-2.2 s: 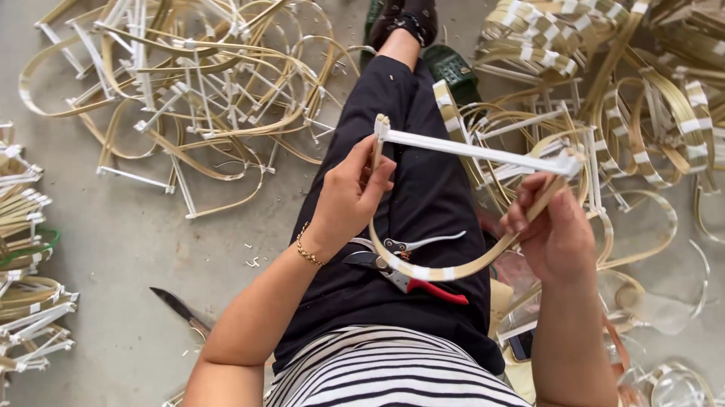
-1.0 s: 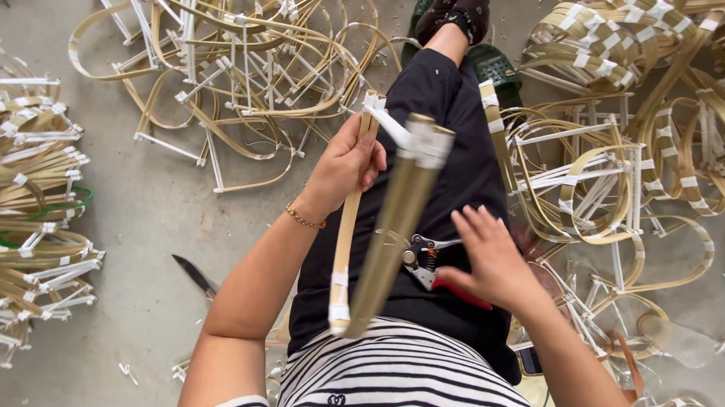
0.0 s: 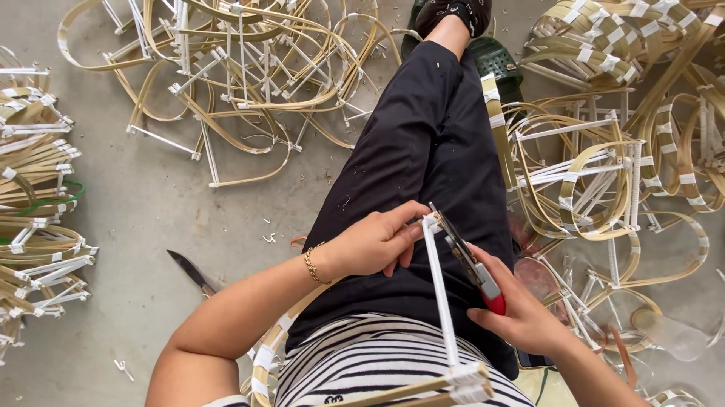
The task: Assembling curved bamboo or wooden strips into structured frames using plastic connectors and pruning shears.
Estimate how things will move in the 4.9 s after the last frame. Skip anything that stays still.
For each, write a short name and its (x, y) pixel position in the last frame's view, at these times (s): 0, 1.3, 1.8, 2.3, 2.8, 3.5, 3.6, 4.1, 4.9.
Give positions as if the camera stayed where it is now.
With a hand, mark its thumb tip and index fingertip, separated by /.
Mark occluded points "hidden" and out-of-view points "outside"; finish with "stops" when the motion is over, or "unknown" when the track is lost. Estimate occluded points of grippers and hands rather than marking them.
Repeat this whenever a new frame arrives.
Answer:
red-handled pruning shears: (470, 263) (468, 184) (454, 249) (460, 238) (460, 238) (464, 243) (478, 244) (492, 249) (465, 259)
U-shaped bamboo frame with white crossbar: (368, 333) (370, 291) (362, 243) (348, 285) (348, 284) (373, 248) (349, 261) (345, 319) (350, 317)
left hand: (421, 229)/(434, 220) (418, 232)/(428, 203) (406, 214)/(426, 186) (419, 311)/(414, 300) (418, 310)/(409, 297) (390, 167)/(406, 135) (375, 156)/(398, 120) (407, 216)/(428, 205) (423, 234)/(440, 232)
right hand: (471, 314)/(467, 246) (435, 230)/(437, 191) (475, 276)/(482, 232) (450, 303)/(455, 322) (438, 303)/(444, 319) (470, 275)/(489, 225) (486, 274)/(494, 234) (475, 298)/(466, 252) (462, 299)/(454, 232)

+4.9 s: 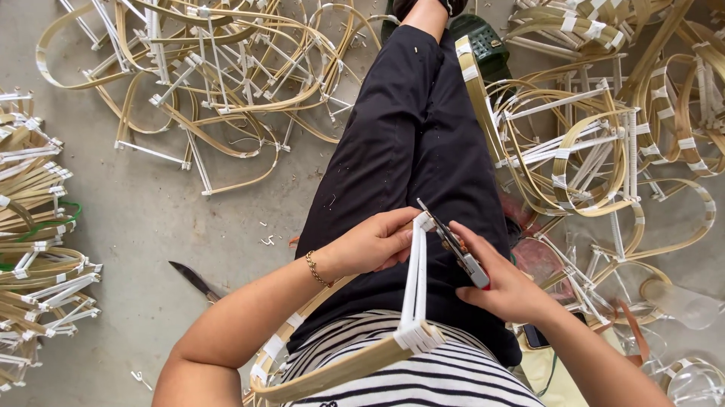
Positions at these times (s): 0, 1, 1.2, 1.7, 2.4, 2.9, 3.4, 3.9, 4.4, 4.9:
red-handled pruning shears: (462, 254) (414, 265) (414, 265) (414, 265) (414, 265) (414, 265) (414, 265) (489, 249) (466, 260) (457, 258)
U-shaped bamboo frame with white crossbar: (351, 322) (236, 122) stops
U-shaped bamboo frame with white crossbar: (480, 99) (467, 107) (450, 175) (460, 155) (441, 196) (478, 213) (361, 190) (340, 313) (364, 322) (364, 316)
left hand: (417, 233)/(434, 230) (341, 136)/(363, 150) (392, 170)/(399, 170) (390, 162)/(398, 150) (384, 152)/(389, 148) (390, 179)/(409, 166) (295, 104)/(299, 68) (395, 213)/(418, 197) (413, 230)/(429, 222) (409, 231)/(424, 226)
right hand: (463, 295)/(449, 228) (498, 161)/(495, 166) (485, 249)/(488, 232) (492, 261)/(505, 202) (481, 273)/(474, 238) (483, 238)/(476, 232) (439, 282)/(441, 219) (484, 304)/(480, 277) (474, 313)/(462, 236) (465, 301)/(449, 244)

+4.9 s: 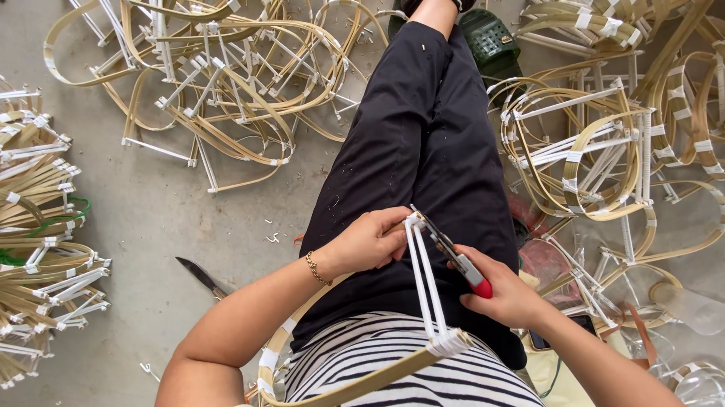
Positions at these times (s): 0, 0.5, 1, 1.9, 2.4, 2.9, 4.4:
red-handled pruning shears: (458, 260) (470, 270) (467, 247) (406, 273) (418, 261) stops
U-shaped bamboo frame with white crossbar: (357, 322) (356, 332) (356, 292) (308, 126) hidden hidden hidden
U-shaped bamboo frame with white crossbar: (606, 161) (606, 161) (606, 161) (606, 161) (616, 153) (459, 220) (474, 201)
left hand: (409, 232)/(425, 227) (419, 241)/(432, 244) (422, 228)/(432, 229) (206, 73)/(200, 60) (336, 151)/(347, 150) (357, 151)/(369, 179) (370, 182)/(385, 200)
right hand: (465, 303)/(450, 245) (469, 312)/(465, 259) (465, 281)/(465, 262) (440, 289)/(430, 256) (524, 197)/(526, 202) (508, 210)/(518, 181) (588, 174)/(544, 177)

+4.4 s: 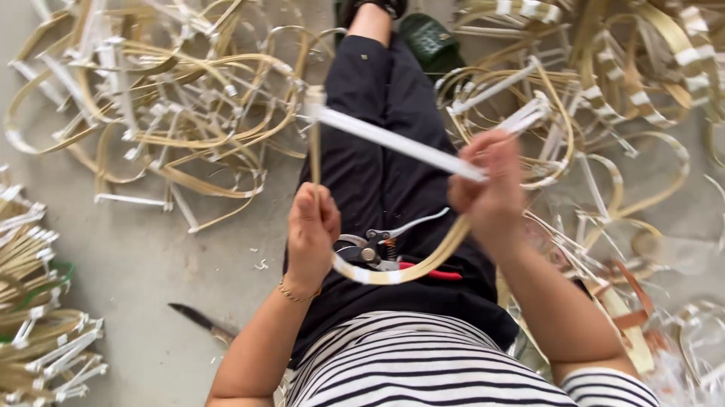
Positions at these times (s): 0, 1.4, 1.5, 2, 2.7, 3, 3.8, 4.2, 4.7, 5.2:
red-handled pruning shears: (385, 256) (385, 256) (385, 256) (385, 256) (427, 242) (441, 237) (419, 220) (369, 274) stops
U-shaped bamboo frame with white crossbar: (391, 198) (129, 206) stops
U-shaped bamboo frame with white crossbar: (512, 124) (392, 219) (392, 220) (370, 218) (308, 332) (334, 333) (334, 322) (360, 172) (476, 198) (90, 42)
U-shaped bamboo frame with white crossbar: hidden (459, 125) (459, 125) (459, 125) (459, 125) (459, 125) (459, 125) (459, 125) (459, 125) (477, 118)
left hand: (304, 196)/(329, 210) (292, 167)/(317, 194) (292, 170)/(320, 182) (291, 175)/(299, 170) (341, 210)/(358, 187) (368, 219)/(382, 200) (369, 222)/(381, 208) (253, 108)/(255, 89) (337, 194)/(337, 154) (238, 161)/(208, 137)
right hand: (503, 146)/(470, 156) (479, 177)/(452, 164) (478, 186)/(454, 177) (474, 200)/(437, 189) (450, 266)/(432, 225) (455, 293)/(428, 249) (426, 251)/(425, 234) (418, 288)/(395, 228) (479, 197)/(481, 178) (486, 135)/(493, 135)

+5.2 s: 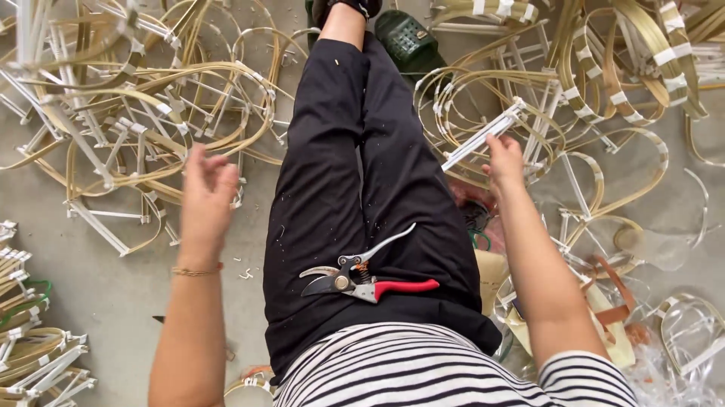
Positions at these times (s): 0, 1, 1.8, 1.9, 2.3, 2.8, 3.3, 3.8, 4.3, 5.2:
U-shaped bamboo frame with white crossbar: (476, 122) (384, 129) (275, 182) (273, 177) (317, 134) (338, 105) (424, 103) (453, 140) (419, 114) (388, 162)
left hand: (233, 169)/(204, 145) (326, 140)/(332, 117) (350, 157)/(359, 150) (335, 159)/(349, 153) (340, 163)/(351, 158) (333, 164)/(345, 161) (327, 215)/(312, 177) (339, 238)/(323, 198) (341, 257)/(330, 200) (360, 218)/(370, 201)
right hand: (486, 138)/(494, 138) (485, 247)/(494, 160) (357, 257)/(351, 232) (362, 247)/(359, 224) (382, 225)/(378, 194) (380, 204)/(384, 193) (424, 166)/(418, 136) (421, 175)/(415, 148) (438, 169)/(428, 154) (493, 195)/(495, 191)

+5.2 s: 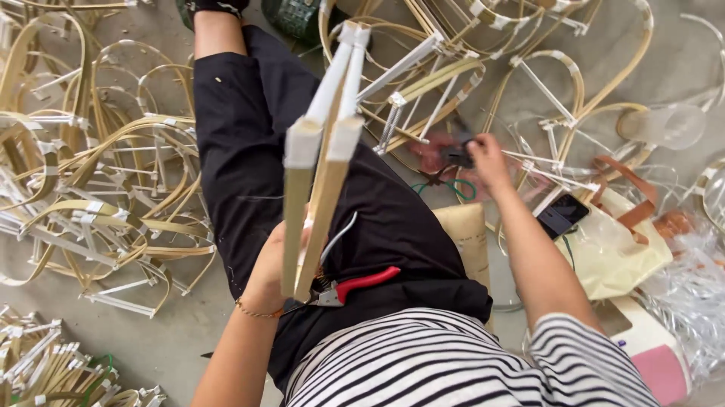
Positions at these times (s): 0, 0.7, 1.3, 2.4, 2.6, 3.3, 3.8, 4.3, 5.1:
U-shaped bamboo frame with white crossbar: (319, 164) (366, 119) (368, 144) (339, 90) (317, 95) (386, 116) (365, 147) (384, 149) (349, 151)
dark gray cloth: (458, 153) (345, 139) (344, 129) (345, 199) (348, 201) (350, 172) (356, 94) (393, 78) (326, 159)
left hand: (319, 222)/(329, 199) (341, 211)/(352, 184) (326, 222)/(338, 192) (266, 192)/(243, 159) (278, 225)/(229, 191) (324, 216)/(330, 176) (324, 241)/(340, 206) (329, 236)/(340, 200) (333, 209)/(345, 184)
right hand: (468, 144)/(469, 139) (341, 152)/(350, 130) (341, 122)/(344, 78) (336, 188)/(334, 185) (344, 180)/(332, 171) (341, 149)/(361, 109) (331, 101)/(353, 42) (358, 68)/(372, 36) (315, 153)/(330, 136)

